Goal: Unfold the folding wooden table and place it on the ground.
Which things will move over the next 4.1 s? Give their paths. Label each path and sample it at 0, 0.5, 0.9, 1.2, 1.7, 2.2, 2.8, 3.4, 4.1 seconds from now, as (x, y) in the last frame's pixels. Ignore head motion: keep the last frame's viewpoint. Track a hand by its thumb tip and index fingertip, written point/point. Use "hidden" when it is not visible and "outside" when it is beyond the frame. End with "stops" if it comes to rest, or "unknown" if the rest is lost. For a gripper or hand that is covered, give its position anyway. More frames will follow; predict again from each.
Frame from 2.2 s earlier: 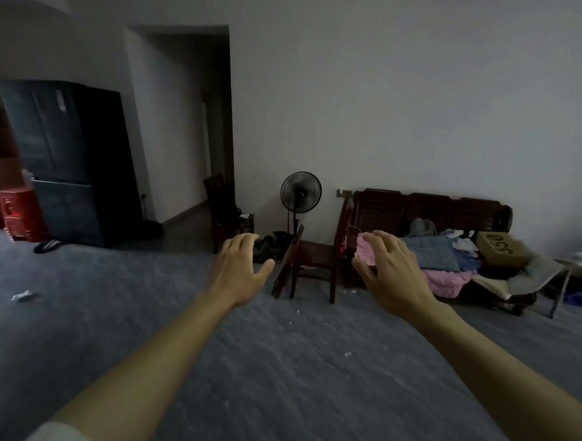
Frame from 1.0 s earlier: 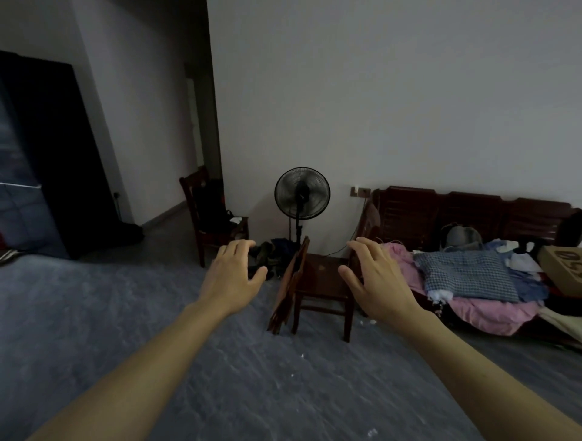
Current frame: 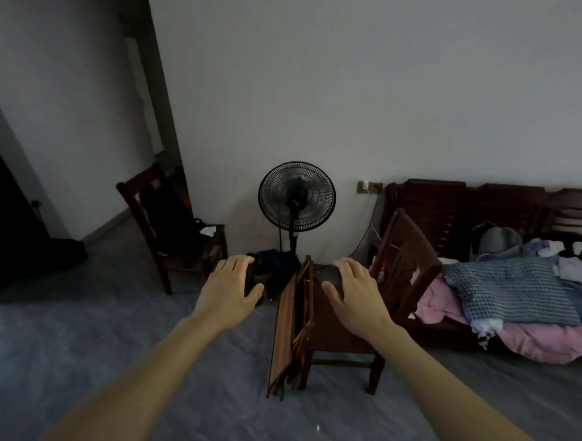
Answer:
left hand: (261, 282)/(252, 257) (280, 231)/(274, 219) (283, 215)/(283, 206) (273, 209)/(277, 202) (289, 212)/(295, 206) (312, 217)/(320, 213) (310, 236)/(319, 235) (310, 278)/(320, 278) (297, 284)/(299, 283)
right hand: (326, 279)/(334, 262) (325, 231)/(333, 224) (316, 221)/(327, 215) (298, 217)/(311, 214) (308, 220)/(323, 221) (326, 227)/(339, 230) (319, 244)/(328, 250) (310, 294)/(320, 300) (296, 300)/(297, 302)

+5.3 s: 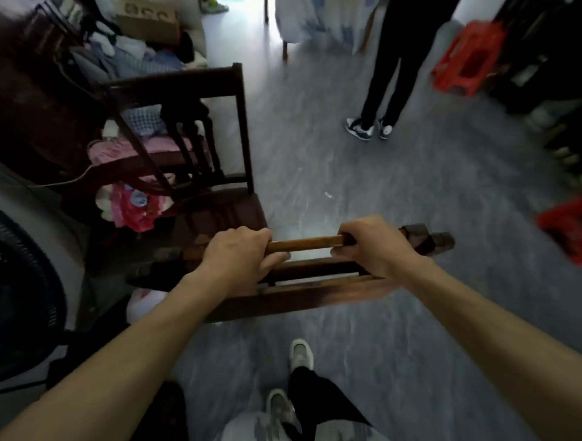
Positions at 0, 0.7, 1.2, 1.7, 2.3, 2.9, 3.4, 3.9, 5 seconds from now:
folding wooden table: (298, 275) (435, 272) (497, 219) (530, 180) (560, 146) (564, 144) (554, 156) (533, 171) (528, 165)
left hand: (290, 249)/(268, 251) (474, 238)/(447, 225) (550, 173)/(524, 161) outside/(576, 112) outside outside outside (554, 136)/(563, 133) (546, 133)/(552, 131)
right hand: (331, 250)/(342, 247) (515, 249)/(538, 250) outside outside outside outside outside (572, 152)/(578, 153) (566, 147)/(568, 147)

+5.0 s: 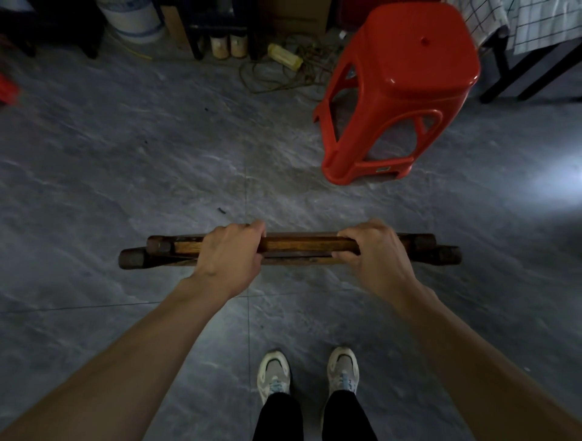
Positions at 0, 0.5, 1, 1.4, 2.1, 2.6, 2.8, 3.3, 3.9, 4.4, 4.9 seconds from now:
folding wooden table: (293, 250) (297, 232) (299, 210) (295, 203) (297, 201) (293, 180) (284, 179) (249, 184) (240, 205) (232, 224) (233, 226)
left hand: (261, 248)/(262, 235) (275, 223)/(273, 215) (273, 206)/(266, 206) (274, 212)/(268, 207) (238, 204)/(274, 185) (217, 196)/(257, 172) (201, 194)/(235, 184) (134, 199)/(193, 190) (165, 227)/(208, 207) (188, 230)/(214, 214) (196, 230)/(216, 215)
right hand: (334, 252)/(335, 247) (343, 229)/(345, 218) (328, 207)/(328, 197) (308, 199)/(323, 201) (251, 194)/(301, 192) (244, 184)/(285, 182) (234, 183)/(275, 185) (168, 194)/(214, 196) (147, 208)/(188, 213) (190, 231)/(211, 242) (190, 238)/(211, 239)

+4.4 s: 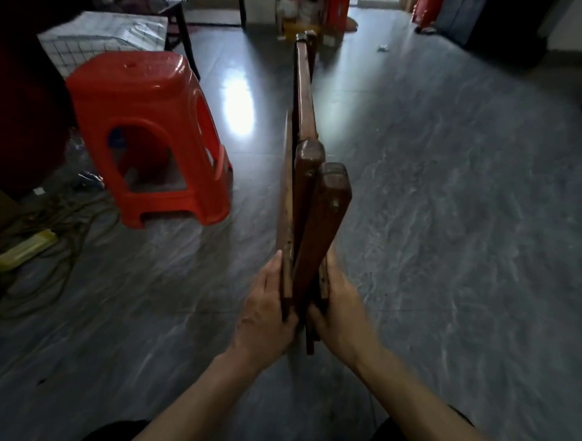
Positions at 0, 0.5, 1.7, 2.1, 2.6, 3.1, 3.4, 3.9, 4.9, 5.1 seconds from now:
folding wooden table: (306, 205) (308, 207) (313, 202) (318, 192) (328, 180) (353, 174) (374, 171) (399, 157) (398, 151) (401, 153)
left hand: (300, 302)/(282, 249) (297, 298)/(282, 251) (233, 275)/(234, 211) (211, 254)/(219, 181) (197, 255)/(207, 172) (223, 233)/(243, 150) (238, 218)/(266, 137) (253, 216)/(279, 125) (264, 224)/(283, 142) (255, 224)/(282, 139)
right hand: (303, 295)/(329, 237) (313, 295)/(322, 243) (368, 255)/(370, 214) (378, 238)/(377, 196) (423, 234)/(418, 184) (460, 228)/(433, 179) (486, 219)/(468, 178) (544, 187)/(517, 148) (555, 167)/(513, 141) (557, 170)/(518, 135)

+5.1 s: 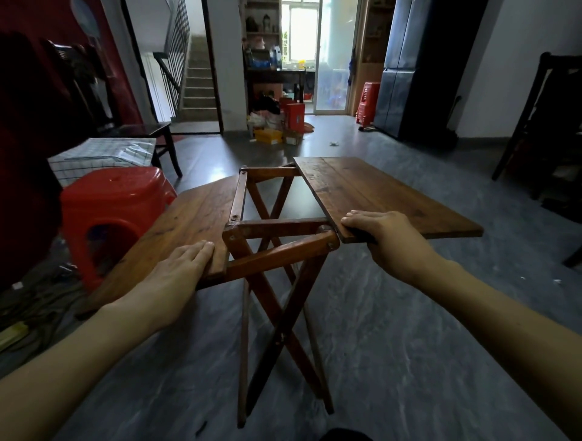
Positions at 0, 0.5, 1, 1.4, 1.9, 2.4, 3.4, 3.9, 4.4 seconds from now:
folding wooden table: (282, 236) (279, 233) (279, 225) (275, 231) (275, 241) (268, 249) (270, 266) (271, 291) (270, 291)
left hand: (195, 289)/(213, 233) (180, 281)/(207, 226) (187, 267)/(223, 224) (203, 270)/(235, 232) (219, 292)/(252, 244) (227, 309)/(252, 269) (237, 342)/(262, 289) (232, 405)/(263, 335) (268, 417)/(268, 340)
right hand: (371, 240)/(342, 223) (377, 248)/(348, 227) (377, 241)/(342, 225) (361, 262)/(337, 248) (331, 285)/(331, 279) (323, 295)/(318, 291) (316, 342)/(294, 310) (303, 411)/(281, 350) (287, 401)/(274, 327)

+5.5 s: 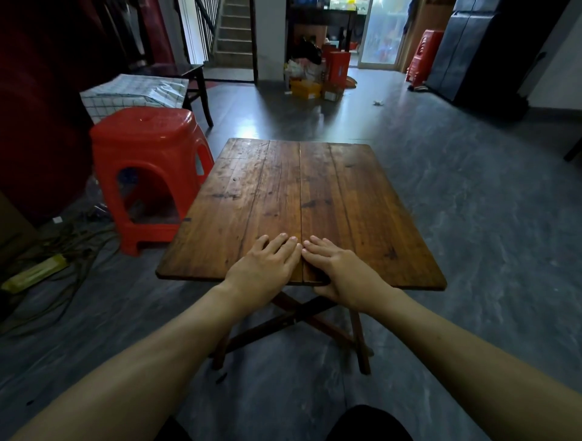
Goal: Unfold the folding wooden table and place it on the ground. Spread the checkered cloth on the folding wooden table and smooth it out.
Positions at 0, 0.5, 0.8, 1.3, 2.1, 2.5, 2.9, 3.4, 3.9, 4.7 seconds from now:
folding wooden table: (301, 209) (302, 209) (301, 205) (301, 205) (301, 205) (301, 205) (301, 205) (301, 205) (296, 201) (325, 199)
left hand: (277, 272)/(295, 240) (281, 281)/(298, 245) (296, 278)/(281, 216) (94, 72)/(106, 54) outside (101, 23)/(141, 16) (159, 71)/(196, 67) (199, 136)/(233, 131) (208, 187)/(249, 176) (258, 178)/(281, 163)
right hand: (312, 284)/(300, 243) (303, 287)/(301, 246) (292, 250)/(306, 218) (219, 50)/(267, 54) outside (164, 20)/(217, 30) (204, 37)/(253, 50) (212, 131)/(251, 142) (200, 200)/(248, 197) (244, 213)/(283, 189)

